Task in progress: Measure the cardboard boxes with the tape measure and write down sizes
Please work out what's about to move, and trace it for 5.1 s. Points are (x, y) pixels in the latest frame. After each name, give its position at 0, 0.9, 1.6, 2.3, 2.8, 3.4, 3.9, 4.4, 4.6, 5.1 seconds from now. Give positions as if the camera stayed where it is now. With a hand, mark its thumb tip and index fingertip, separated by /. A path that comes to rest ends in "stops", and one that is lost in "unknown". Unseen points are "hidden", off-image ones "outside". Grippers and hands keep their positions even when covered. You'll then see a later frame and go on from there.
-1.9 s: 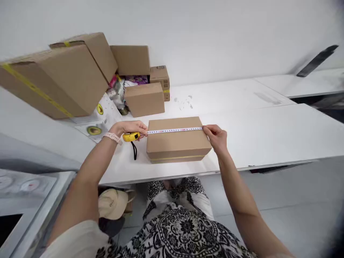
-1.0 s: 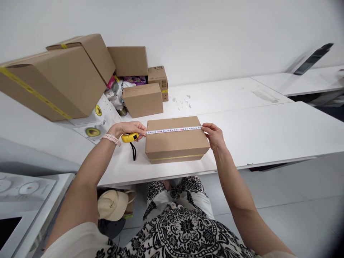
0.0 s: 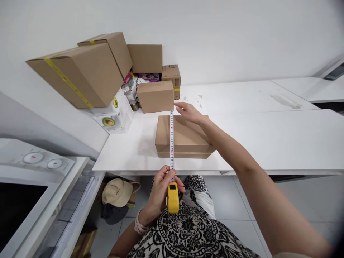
small cardboard box with yellow tape: (184, 137) (184, 137) (184, 137) (184, 137) (184, 137) (184, 137) (184, 137) (184, 137) (185, 135) (190, 133)
yellow tape measure: (173, 198) (174, 191) (173, 179) (173, 178) (173, 178) (147, 193) (146, 176) (145, 181) (144, 174) (141, 141)
left hand: (177, 168)/(174, 174) (178, 164)/(177, 158) (177, 156)/(173, 149) (178, 156)/(173, 149) (178, 157)/(173, 149) (163, 178)/(167, 173) (164, 163)/(160, 167) (159, 166)/(154, 150) (161, 162)/(160, 152) (162, 136)/(152, 141)

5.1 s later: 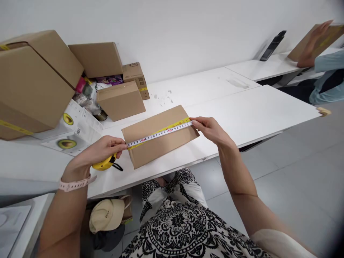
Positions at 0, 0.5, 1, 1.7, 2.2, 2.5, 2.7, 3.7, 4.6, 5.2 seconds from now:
yellow tape measure: (105, 162) (100, 152) (104, 146) (105, 147) (106, 148) (106, 150) (106, 150) (120, 212) (161, 179) (163, 181)
left hand: (130, 148)/(120, 157) (128, 138)/(121, 145) (129, 139)/(124, 144) (129, 140)/(124, 146) (128, 141)/(126, 146) (129, 142)/(126, 146) (129, 142)/(125, 147) (141, 176)/(143, 180) (154, 161)/(153, 154) (154, 162)/(151, 157)
right hand: (193, 122)/(187, 123) (186, 102)/(185, 101) (179, 109)/(180, 111) (181, 113)/(182, 115) (181, 114)/(183, 115) (181, 114)/(182, 115) (181, 114)/(182, 115) (190, 99)/(188, 95) (127, 124)/(129, 122) (127, 129)/(130, 124)

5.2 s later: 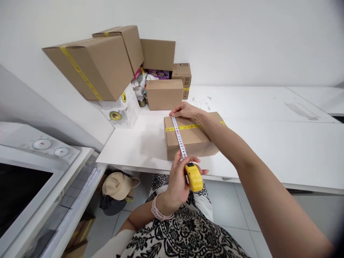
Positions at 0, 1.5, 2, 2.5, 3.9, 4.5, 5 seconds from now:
yellow tape measure: (194, 177) (188, 171) (188, 172) (187, 171) (187, 163) (187, 159) (182, 144)
printed paper sheets: hidden hidden (317, 134) (317, 134) (273, 124) (245, 130) (237, 133)
left hand: (190, 156)/(187, 151) (187, 151)/(180, 149) (187, 151)/(180, 149) (188, 151)/(180, 148) (191, 146)/(181, 142) (191, 143)/(182, 140) (184, 131)/(175, 127)

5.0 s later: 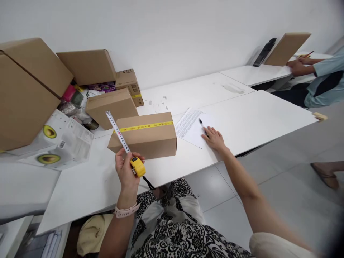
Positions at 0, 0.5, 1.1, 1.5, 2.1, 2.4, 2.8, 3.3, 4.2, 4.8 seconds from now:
yellow tape measure: (138, 167) (134, 171) (143, 173) (108, 161) (115, 173) (119, 180) (129, 171) (111, 138) (141, 128) (129, 120)
printed paper sheets: (195, 127) (192, 128) (200, 136) (216, 147) (216, 147) (216, 147) (216, 147) (216, 147) (216, 147) (203, 151)
black and white pen: (203, 127) (201, 119) (189, 123) (202, 124) (166, 106) (176, 96) (174, 107) (163, 94) (152, 114) (186, 128)
left hand: (134, 152)/(125, 151) (130, 154)/(122, 153) (138, 153)/(130, 152) (105, 148)/(95, 151) unknown
right hand: (203, 135)/(204, 129) (207, 124)/(207, 123) (191, 130)/(192, 132) (195, 138)/(194, 142) (165, 114)/(168, 116) (174, 112)/(175, 116) (167, 119)/(170, 125) (158, 102)/(166, 112) (154, 119)/(163, 121) unknown

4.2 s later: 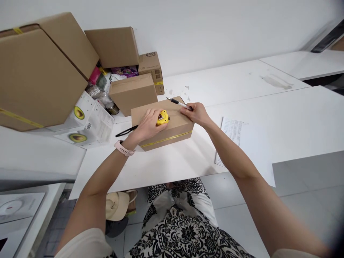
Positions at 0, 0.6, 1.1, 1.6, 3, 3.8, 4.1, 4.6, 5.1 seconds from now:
small cardboard box with yellow tape: (163, 125) (163, 125) (163, 125) (158, 117) (153, 114) stops
yellow tape measure: (162, 118) (151, 107) stops
printed paper sheets: (245, 148) (227, 151) (216, 152) hidden (214, 145) (212, 146) stops
black and white pen: (178, 103) (214, 123) (239, 138) hidden (236, 132) (239, 102) (221, 110) (227, 115) (225, 113)
left hand: (166, 124)/(164, 112) (222, 174)/(227, 161) (203, 169)/(203, 152) (167, 131)/(163, 115) (204, 155)/(198, 139) (205, 154)/(203, 140) (204, 154)/(202, 141) (215, 139)/(210, 127) (214, 140)/(209, 128)

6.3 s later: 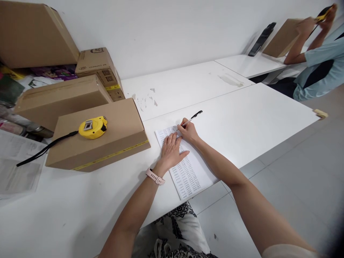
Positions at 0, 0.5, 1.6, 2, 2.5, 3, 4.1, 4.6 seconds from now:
black and white pen: (190, 120) (190, 120) (191, 119) (191, 119) (191, 119) (191, 119) (197, 118) (183, 134)
right hand: (179, 126)/(183, 128) (180, 126)/(183, 127) (180, 126)/(184, 127) (181, 126)/(184, 127) (181, 126)/(184, 127) (181, 126)/(184, 127) (182, 122)/(184, 124) (187, 125)/(179, 120)

